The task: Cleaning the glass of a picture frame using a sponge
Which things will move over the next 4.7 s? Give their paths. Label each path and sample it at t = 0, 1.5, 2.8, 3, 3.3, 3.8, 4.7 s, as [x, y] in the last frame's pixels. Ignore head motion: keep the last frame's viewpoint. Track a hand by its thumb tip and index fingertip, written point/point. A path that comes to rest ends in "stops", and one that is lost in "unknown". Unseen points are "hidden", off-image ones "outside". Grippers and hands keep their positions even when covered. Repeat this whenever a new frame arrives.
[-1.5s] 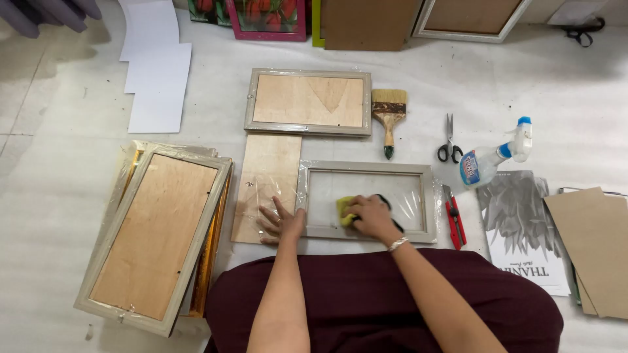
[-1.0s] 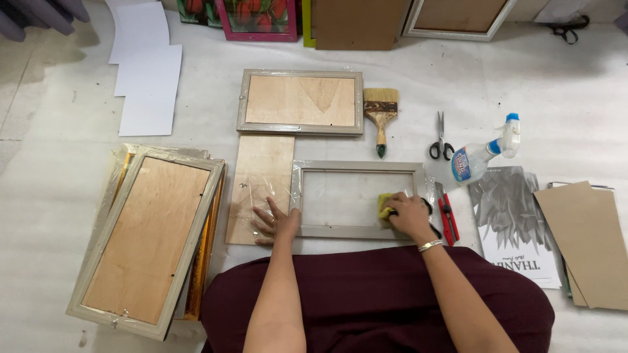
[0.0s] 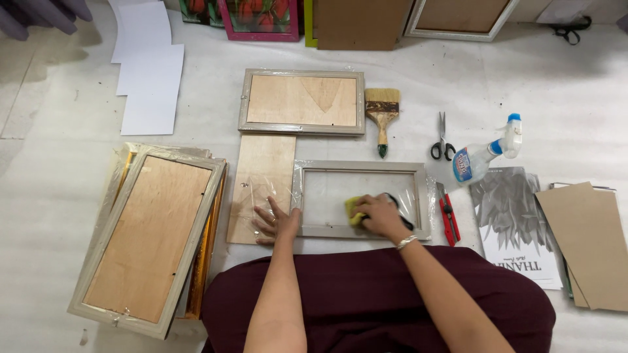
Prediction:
yellow and black sponge cloth: [358, 210] [365, 214] [313, 214] [313, 211] [349, 210] [415, 215] [325, 209]
right hand: [366, 221]/[356, 213] [373, 218]/[362, 220] [318, 220]/[309, 220] [318, 218]/[312, 221] [350, 214]/[345, 218] [421, 218]/[412, 221] [332, 220]/[320, 214]

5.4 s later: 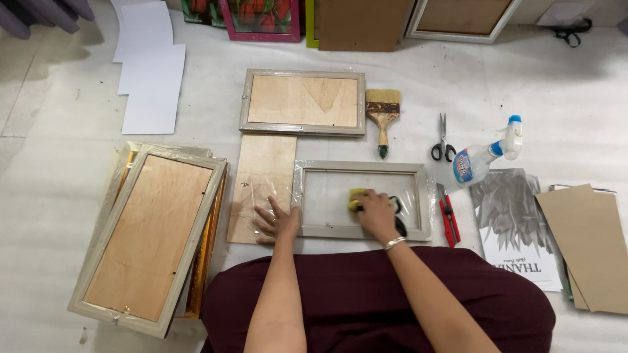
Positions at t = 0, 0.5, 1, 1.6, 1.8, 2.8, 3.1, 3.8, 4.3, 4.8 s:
yellow and black sponge cloth: [361, 201] [333, 200] [393, 195] [311, 204] [338, 198] [310, 201] [357, 192] [337, 194] [312, 183] [394, 190]
right hand: [362, 214]/[353, 202] [338, 215]/[326, 202] [390, 208]/[390, 192] [315, 220]/[306, 204] [342, 213]/[332, 200] [314, 216]/[307, 200] [356, 208]/[353, 192] [329, 208]/[332, 193] [316, 197]/[310, 181] [389, 202]/[395, 191]

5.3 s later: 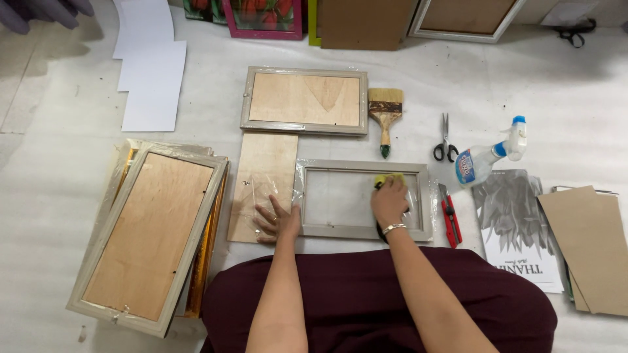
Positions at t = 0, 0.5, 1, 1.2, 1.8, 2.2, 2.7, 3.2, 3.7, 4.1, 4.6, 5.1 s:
yellow and black sponge cloth: [389, 183] [322, 181] [391, 195] [408, 197] [315, 203] [402, 202] [343, 201] [349, 211] [391, 212] [312, 213] [385, 218] [349, 216]
right hand: [377, 192]/[392, 178] [318, 195]/[320, 176] [386, 209]/[385, 191] [405, 209]/[410, 193] [326, 218]/[314, 206] [407, 217]/[399, 202] [347, 218]/[336, 201] [359, 219]/[347, 214] [402, 220]/[388, 212] [318, 216]/[309, 216] [394, 222]/[384, 221] [352, 220]/[346, 219]

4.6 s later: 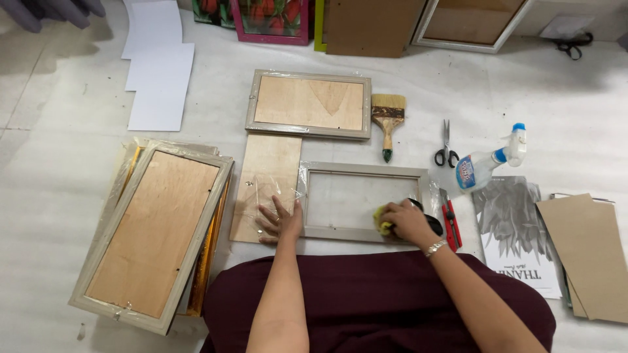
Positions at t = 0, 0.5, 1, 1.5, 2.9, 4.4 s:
yellow and black sponge cloth: [387, 220] [351, 217] [321, 215] [343, 215] [373, 216] [315, 200]
right hand: [395, 223]/[385, 222] [354, 221]/[348, 219] [323, 223]/[320, 222] [346, 224]/[338, 218] [373, 219]/[368, 220] [320, 215]/[311, 199]

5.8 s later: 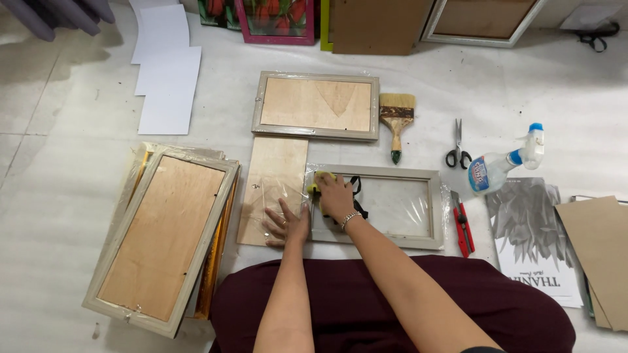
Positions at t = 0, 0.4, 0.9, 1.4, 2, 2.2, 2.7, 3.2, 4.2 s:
yellow and black sponge cloth: [321, 186] [346, 188] [420, 196] [361, 191] [388, 201] [416, 205] [330, 210] [392, 214] [328, 215]
right hand: [324, 195]/[317, 180] [350, 203]/[342, 186] [419, 201]/[426, 189] [354, 204]/[362, 185] [393, 221]/[382, 201] [421, 219]/[413, 205] [338, 227]/[327, 215] [403, 223]/[389, 213] [341, 228]/[326, 222]

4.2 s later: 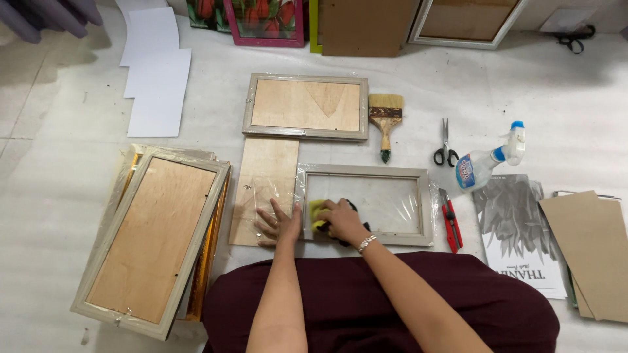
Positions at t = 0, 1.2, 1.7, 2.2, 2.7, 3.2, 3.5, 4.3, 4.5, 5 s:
yellow and black sponge cloth: [321, 214] [317, 216] [347, 214] [402, 214] [314, 216] [391, 219] [390, 214] [363, 215] [410, 213] [333, 208]
right hand: [334, 226]/[319, 220] [325, 219]/[317, 222] [359, 218]/[345, 221] [413, 217]/[399, 215] [320, 222]/[310, 222] [403, 221]/[389, 220] [400, 219]/[388, 214] [373, 226]/[359, 219] [423, 219]/[410, 213] [343, 218]/[328, 210]

